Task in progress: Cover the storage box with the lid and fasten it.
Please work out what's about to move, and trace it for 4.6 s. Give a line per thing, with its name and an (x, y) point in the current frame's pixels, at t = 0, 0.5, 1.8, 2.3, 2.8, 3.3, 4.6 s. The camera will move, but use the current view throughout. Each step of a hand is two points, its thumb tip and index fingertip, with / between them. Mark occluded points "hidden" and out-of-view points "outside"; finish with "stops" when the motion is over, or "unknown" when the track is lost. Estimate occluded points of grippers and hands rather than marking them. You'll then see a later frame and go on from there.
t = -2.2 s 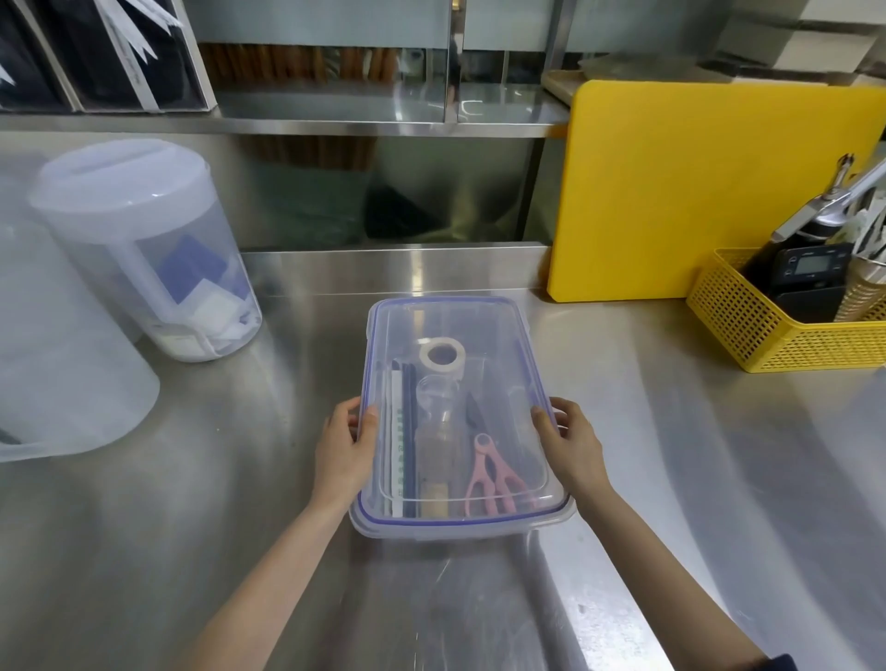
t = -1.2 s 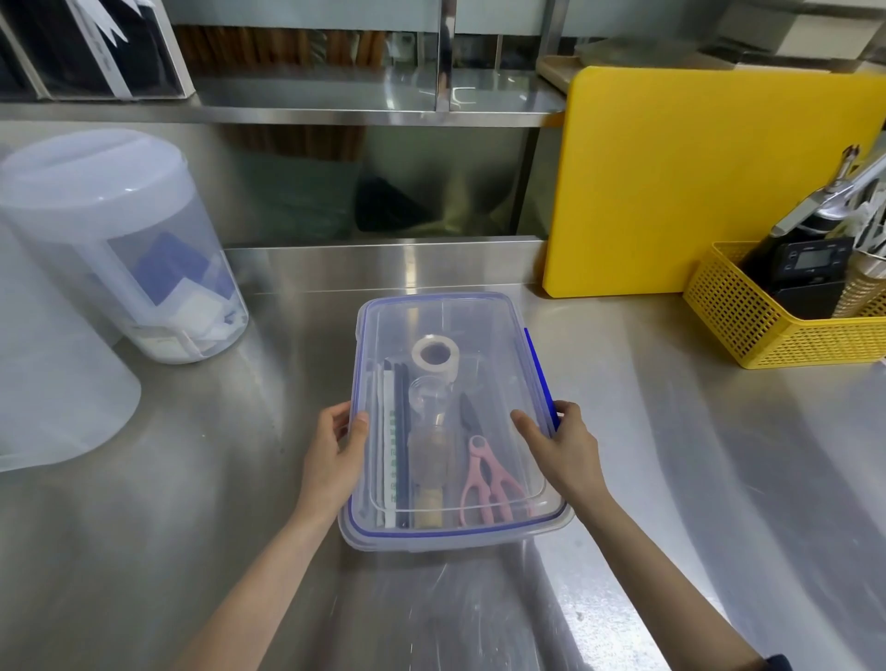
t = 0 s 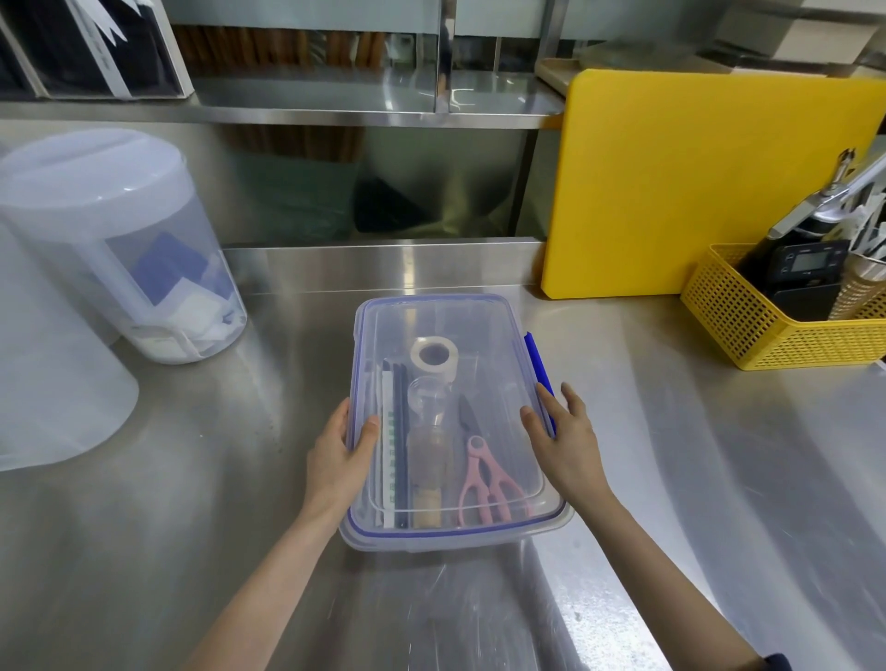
clear plastic storage box with blue-latched lid: (447, 422) (449, 421) (431, 408) stops
left hand: (378, 412)/(363, 386) (383, 409)/(372, 387) (358, 400)/(344, 382) (362, 394)/(347, 380) (361, 395)/(347, 385) (363, 397)/(327, 383) (365, 387)/(350, 368)
right hand: (526, 403)/(538, 377) (530, 404)/(536, 380) (507, 395)/(517, 370) (502, 397)/(526, 410) (506, 394)/(524, 393) (507, 393)/(526, 390) (506, 389)/(517, 377)

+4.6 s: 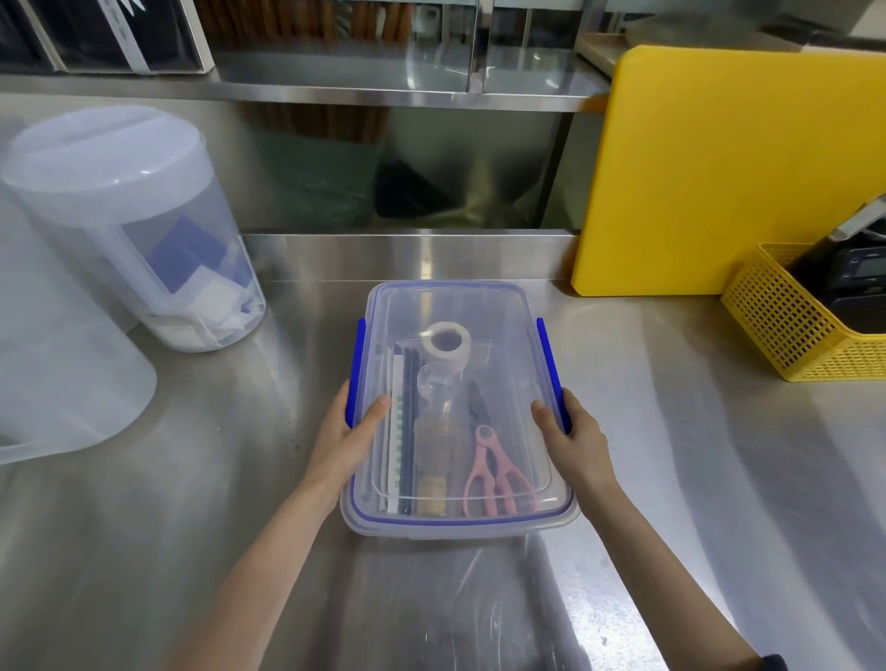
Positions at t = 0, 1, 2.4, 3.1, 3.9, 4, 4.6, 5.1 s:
left hand: (388, 391)/(372, 368) (388, 366)/(377, 357) (388, 372)/(380, 359) (383, 375)/(378, 365) (383, 375)/(374, 365) (382, 376)/(374, 364) (384, 374)/(374, 363) (389, 390)/(375, 381)
right hand: (537, 398)/(547, 384) (538, 392)/(543, 386) (538, 392)/(541, 394) (532, 389)/(555, 372) (538, 393)/(546, 410) (535, 392)/(545, 411) (533, 388)/(544, 379) (530, 408)/(541, 409)

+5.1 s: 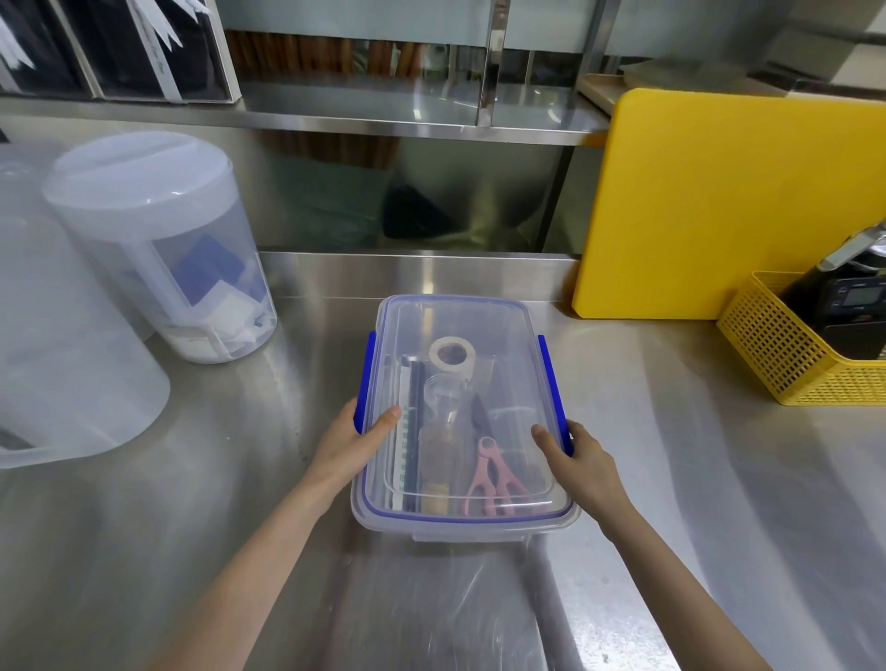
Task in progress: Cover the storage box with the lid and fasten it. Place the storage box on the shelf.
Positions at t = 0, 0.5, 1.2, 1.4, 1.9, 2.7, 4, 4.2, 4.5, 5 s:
clear plastic storage box with blue-latched lid: (460, 416) (453, 422) (421, 342) (406, 309) (388, 192) (395, 55) (382, 83) (383, 79) (384, 73) (389, 64)
left hand: (398, 403)/(384, 395) (386, 414)/(374, 402) (339, 325)/(329, 320) (320, 283)/(311, 284) (298, 150)/(291, 161) outside/(314, 13) (312, 11)/(313, 36) outside/(320, 38) (359, 77)/(324, 27) (355, 55)/(337, 16)
right hand: (534, 424)/(544, 425) (530, 427)/(541, 444) (506, 330)/(518, 332) (496, 293)/(510, 299) (486, 172)/(498, 184) (480, 18)/(488, 46) (428, 71)/(458, 36) (429, 72)/(457, 34) (433, 67)/(461, 33) (437, 45)/(467, 25)

